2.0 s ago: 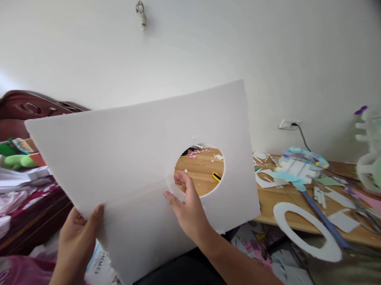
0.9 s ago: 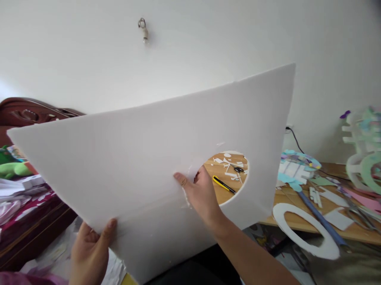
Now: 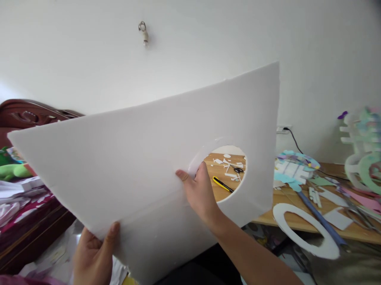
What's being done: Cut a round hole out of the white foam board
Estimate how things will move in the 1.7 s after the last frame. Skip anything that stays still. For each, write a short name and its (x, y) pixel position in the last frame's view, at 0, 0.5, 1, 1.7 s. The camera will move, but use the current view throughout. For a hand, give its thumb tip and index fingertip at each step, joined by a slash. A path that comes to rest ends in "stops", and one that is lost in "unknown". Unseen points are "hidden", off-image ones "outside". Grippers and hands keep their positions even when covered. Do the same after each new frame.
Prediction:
left hand: (119, 221)/(110, 212) (122, 230)/(107, 223) unknown
right hand: (178, 168)/(190, 165) (183, 168)/(194, 169) (188, 166)/(197, 164) (190, 177)/(187, 169)

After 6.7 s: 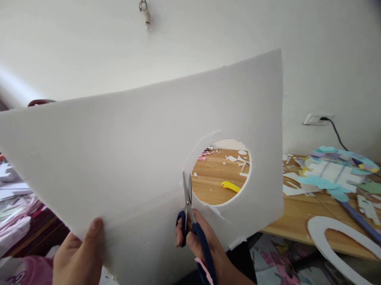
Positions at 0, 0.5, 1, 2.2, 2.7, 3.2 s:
blue-handled scissors: (190, 215) (187, 220) (191, 223) (198, 240) (204, 241) (208, 258)
right hand: (187, 232)/(180, 229) (179, 229)/(179, 229) (186, 238)/(187, 247) (200, 255)/(199, 261) (199, 256)/(210, 263) (201, 279)/(215, 279)

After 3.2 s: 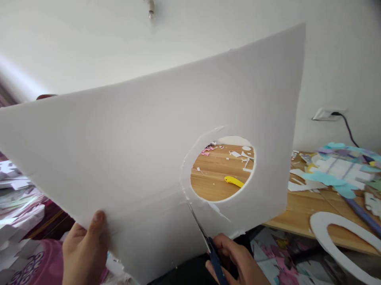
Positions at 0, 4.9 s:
white foam board with round hole: (161, 162) (219, 201)
blue-handled scissors: (209, 245) (308, 205)
yellow utility knife: (235, 181) (300, 167)
left hand: (104, 210)/(104, 210) (169, 179)/(166, 169)
right hand: (202, 263)/(215, 263) (276, 168)/(273, 168)

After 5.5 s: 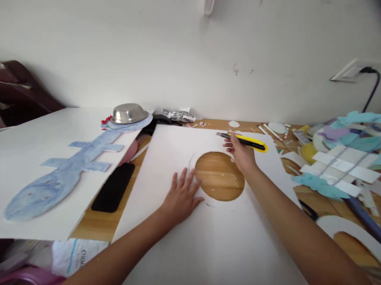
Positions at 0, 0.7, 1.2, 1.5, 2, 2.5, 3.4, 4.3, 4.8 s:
white foam board with round hole: (205, 210) (207, 194) stops
yellow utility knife: (244, 141) (225, 136) (221, 135) (220, 135) (218, 133) (220, 134) (228, 135) stops
left hand: (202, 198)/(202, 179) (195, 153)/(199, 147) (196, 149)/(199, 142) unknown
right hand: (232, 135)/(230, 134) (206, 137)/(209, 142) (206, 137)/(208, 143) (205, 138)/(207, 144) (204, 138)/(207, 144) (207, 137)/(211, 143) (211, 138)/(216, 143) stops

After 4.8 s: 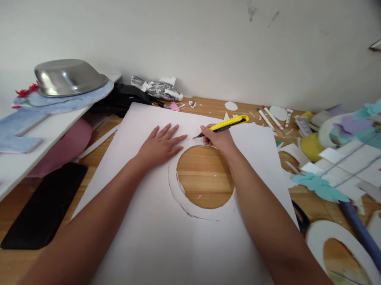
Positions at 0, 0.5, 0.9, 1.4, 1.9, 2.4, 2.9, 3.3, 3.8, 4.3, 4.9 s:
yellow utility knife: (224, 125) (227, 125) (226, 123) (226, 122) (232, 123) (229, 124) (229, 125) (233, 123) (236, 125) stops
right hand: (201, 126)/(205, 137) (205, 127)/(208, 136) (204, 127)/(207, 136) (205, 127)/(209, 135) (211, 123)/(212, 133) (205, 126)/(208, 136) (206, 129)/(209, 137) (210, 127)/(213, 135) (212, 126)/(215, 135) (215, 126)/(217, 134) (215, 128)/(221, 136)

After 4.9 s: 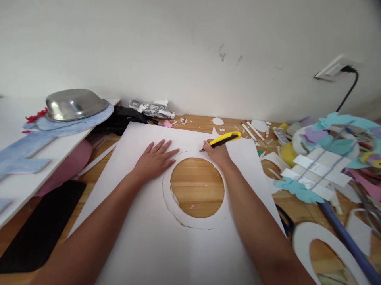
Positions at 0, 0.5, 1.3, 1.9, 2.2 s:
right hand: (204, 143)/(209, 149) (206, 140)/(211, 147) (198, 141)/(197, 148) (198, 141)/(198, 148) (201, 140)/(202, 149)

